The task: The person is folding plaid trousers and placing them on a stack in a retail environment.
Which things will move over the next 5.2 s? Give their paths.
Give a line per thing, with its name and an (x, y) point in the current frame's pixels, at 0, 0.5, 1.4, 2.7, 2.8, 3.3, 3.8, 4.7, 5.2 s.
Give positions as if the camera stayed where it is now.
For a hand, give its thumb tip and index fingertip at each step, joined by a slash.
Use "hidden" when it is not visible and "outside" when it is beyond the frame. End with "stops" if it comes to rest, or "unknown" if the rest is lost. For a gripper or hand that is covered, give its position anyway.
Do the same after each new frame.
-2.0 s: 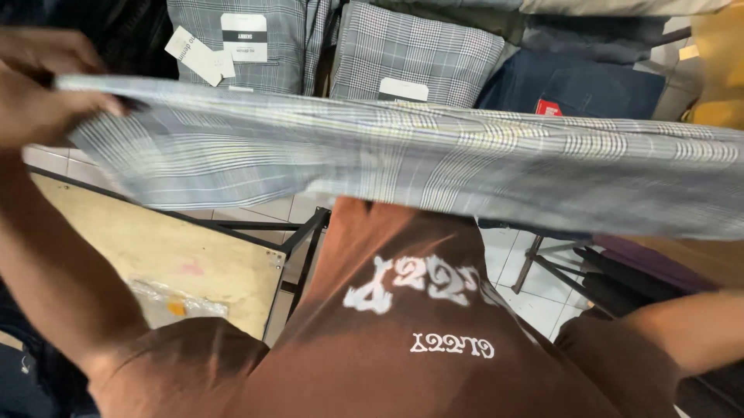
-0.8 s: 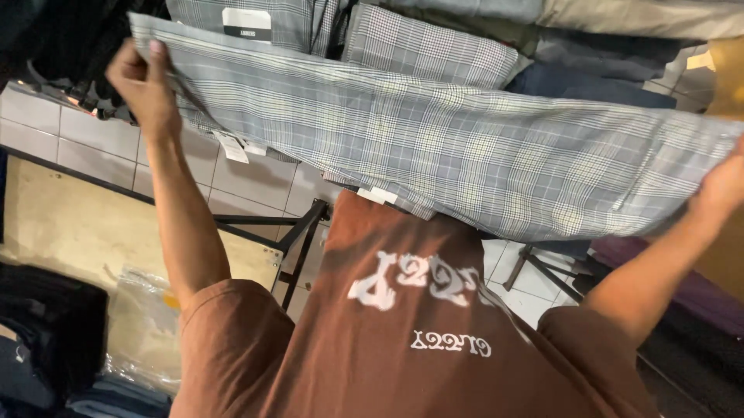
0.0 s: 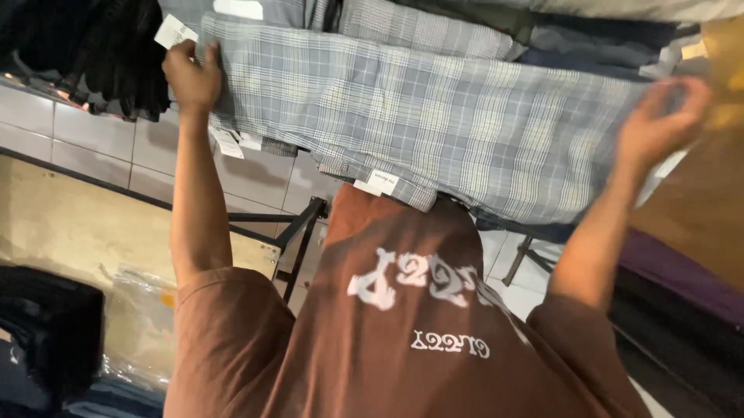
blue and cream plaid trousers: (436, 118) (429, 105) (434, 112) (451, 120) (451, 114) (449, 123) (458, 130) (453, 137) (428, 143)
left hand: (212, 45)/(191, 47) (171, 17)/(173, 39) (205, 55)/(201, 61) (258, 120)/(256, 126) (257, 117)/(250, 125) (256, 111)/(269, 121) (212, 113)/(216, 113) (224, 114)/(230, 100) (98, 91)/(106, 50)
right hand: (664, 82)/(677, 80) (434, 46)/(439, 50) (434, 86)/(464, 41) (676, 194)/(678, 176) (688, 195)/(689, 174) (657, 194)/(668, 183) unknown

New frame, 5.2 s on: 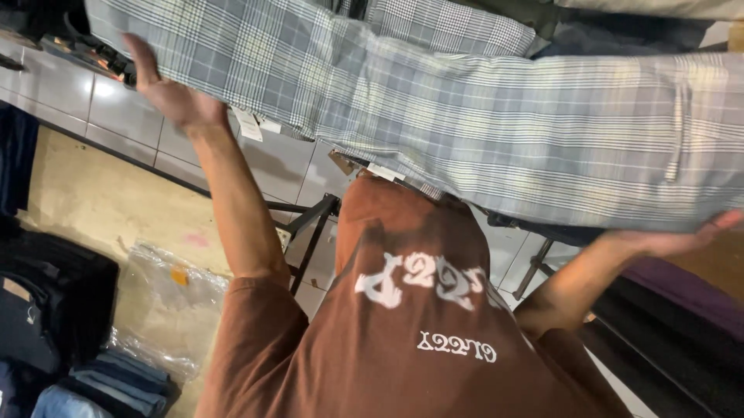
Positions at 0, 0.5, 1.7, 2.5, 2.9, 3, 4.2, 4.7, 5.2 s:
blue and cream plaid trousers: (453, 122) (518, 134) (445, 95) (412, 105) (411, 106) (414, 106) (403, 112) (403, 105) (409, 98)
left hand: (129, 46)/(140, 6) (389, 121)/(402, 113) (338, 65)/(362, 53) (364, 56)/(344, 32) (363, 26)/outside (357, 17)/outside (336, 28)/(338, 7) (338, 32)/(328, 8) (340, 10)/outside
right hand: (710, 236)/(741, 205) (655, 221)/(662, 196) (406, 159)/(397, 110) (484, 84)/(486, 99) (456, 36)/(468, 38) (463, 32)/(474, 32) (388, 18)/(401, 23) (416, 23)/(442, 52) (488, 14)/(503, 39)

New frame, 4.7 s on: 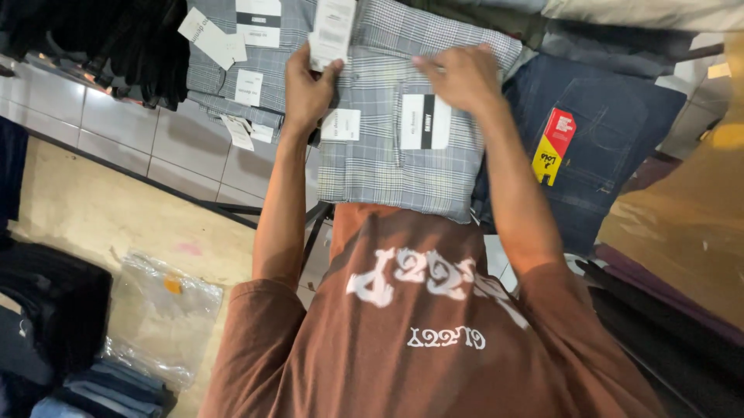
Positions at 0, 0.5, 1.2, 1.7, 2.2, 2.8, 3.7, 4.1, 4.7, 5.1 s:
blue and cream plaid trousers: (402, 135) (409, 130) (412, 133) (415, 134) (412, 135) (413, 128) (412, 138) (402, 115) (401, 117) (414, 123)
left hand: (338, 67)/(329, 43) (341, 49)/(333, 30) (353, 42)/(308, 13) (404, 68)/(399, 54) (404, 60)/(400, 54) (351, 128)/(329, 132) (365, 137)/(347, 115) (385, 187)/(401, 188) (368, 174)/(326, 158) (396, 140)/(357, 99)
right hand: (415, 57)/(440, 84) (485, 52)/(500, 75) (461, 77)/(474, 76) (466, 75)/(475, 63) (447, 68)/(458, 66) (471, 129)/(496, 125) (479, 110)/(493, 86) (414, 39)/(438, 25) (442, 69)/(470, 36) (466, 83)/(486, 60)

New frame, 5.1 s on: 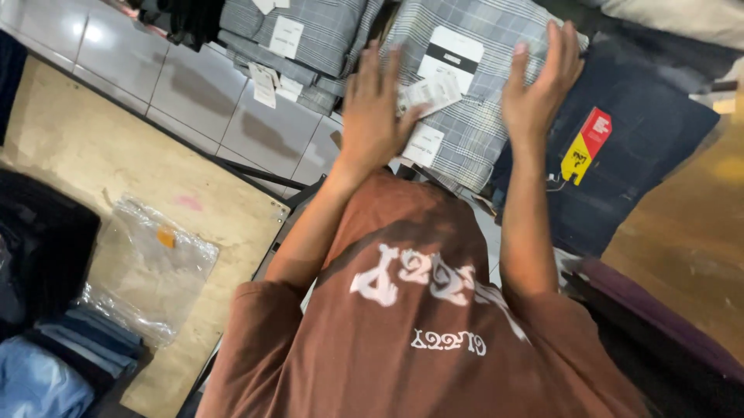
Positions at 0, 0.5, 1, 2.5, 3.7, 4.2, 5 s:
blue and cream plaid trousers: (459, 84) (454, 83) (457, 75) (449, 88) (477, 11) stops
grey-blue plaid trousers: (296, 23) (296, 23) (296, 23) (296, 23) (234, 0) outside (410, 7)
left hand: (430, 102)/(395, 48) (395, 70)/(386, 31) (393, 22)/outside (351, 75)/(351, 83) (246, 39)/(252, 57) outside outside
right hand: (519, 49)/(546, 25) (489, 105)/(524, 88) (494, 97)/(552, 75) (475, 121)/(484, 120) (337, 117)/(344, 82) (276, 89)/(269, 24) (594, 76)/outside

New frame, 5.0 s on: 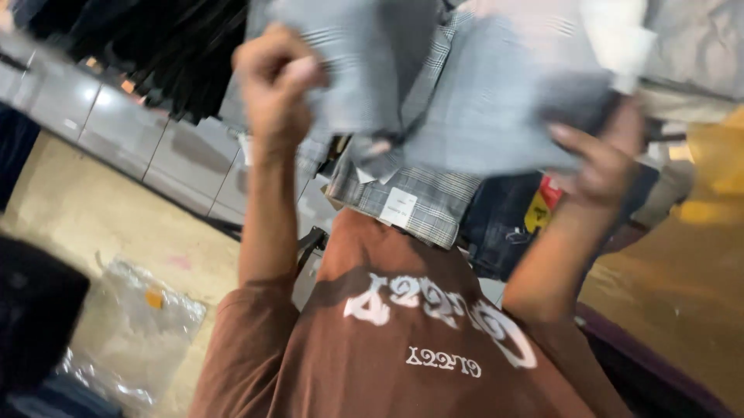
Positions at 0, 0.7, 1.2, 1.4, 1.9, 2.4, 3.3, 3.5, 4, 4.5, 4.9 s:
grey-blue plaid trousers: (448, 81) (506, 188) (503, 198) (497, 186) (484, 177) (482, 168) (454, 164) (455, 165) (447, 152) (448, 168) (445, 165)
left hand: (311, 66)/(316, 80) (445, 187)/(426, 129) (457, 201)/(483, 175) (308, 110)/(318, 94) (273, 112)/(290, 103) (312, 154)/(283, 147) (301, 143)/(307, 155) (279, 139)/(286, 139) (267, 117)/(269, 121) (234, 103)/(246, 101) (220, 103)/(236, 102)
right hand: (561, 132)/(606, 75) (608, 233)/(631, 239) (612, 226)/(635, 229) (671, 228)/(694, 224) (648, 231)/(695, 241) (521, 138)/(531, 125) (493, 119)/(513, 126) (503, 102)/(523, 123) (436, 155)/(479, 123) (401, 207)/(410, 210) (431, 224)/(423, 196)

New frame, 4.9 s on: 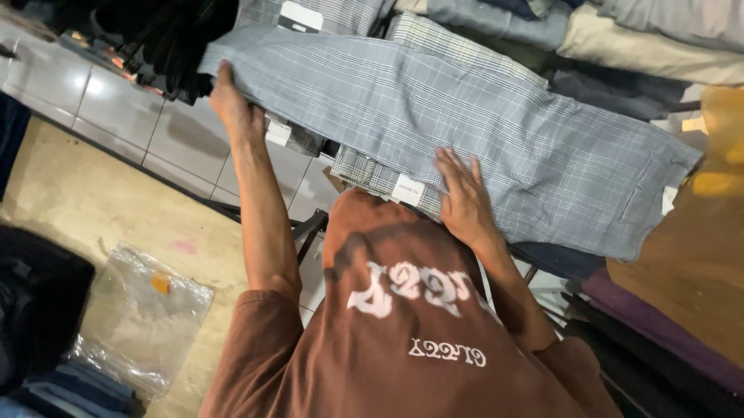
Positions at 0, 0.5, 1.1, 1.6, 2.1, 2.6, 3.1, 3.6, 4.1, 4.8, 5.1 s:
grey-blue plaid trousers: (459, 128) (449, 132) (459, 132) (467, 122) (478, 137) (472, 138) (486, 150) (497, 150) (497, 155) (558, 167) (564, 170)
left hand: (221, 66)/(238, 65) (195, 38)/(215, 31) (226, 55)/(242, 47) (189, 35)/(203, 24) (251, 64)/(266, 55) (229, 70)/(244, 62) (274, 96)/(279, 87) (258, 88)/(277, 71) (244, 85)/(264, 67) (545, 177)/(582, 143) (528, 224)/(559, 175)
right hand: (444, 191)/(437, 161) (527, 233)/(548, 186) (657, 178)/(677, 192) (732, 185)/(719, 196) (659, 223)/(650, 225) (659, 274)/(674, 262) (649, 269)/(655, 253) (692, 244)/(718, 249) (697, 263)/(705, 241) (698, 251)/(701, 223) (693, 248)/(702, 227)

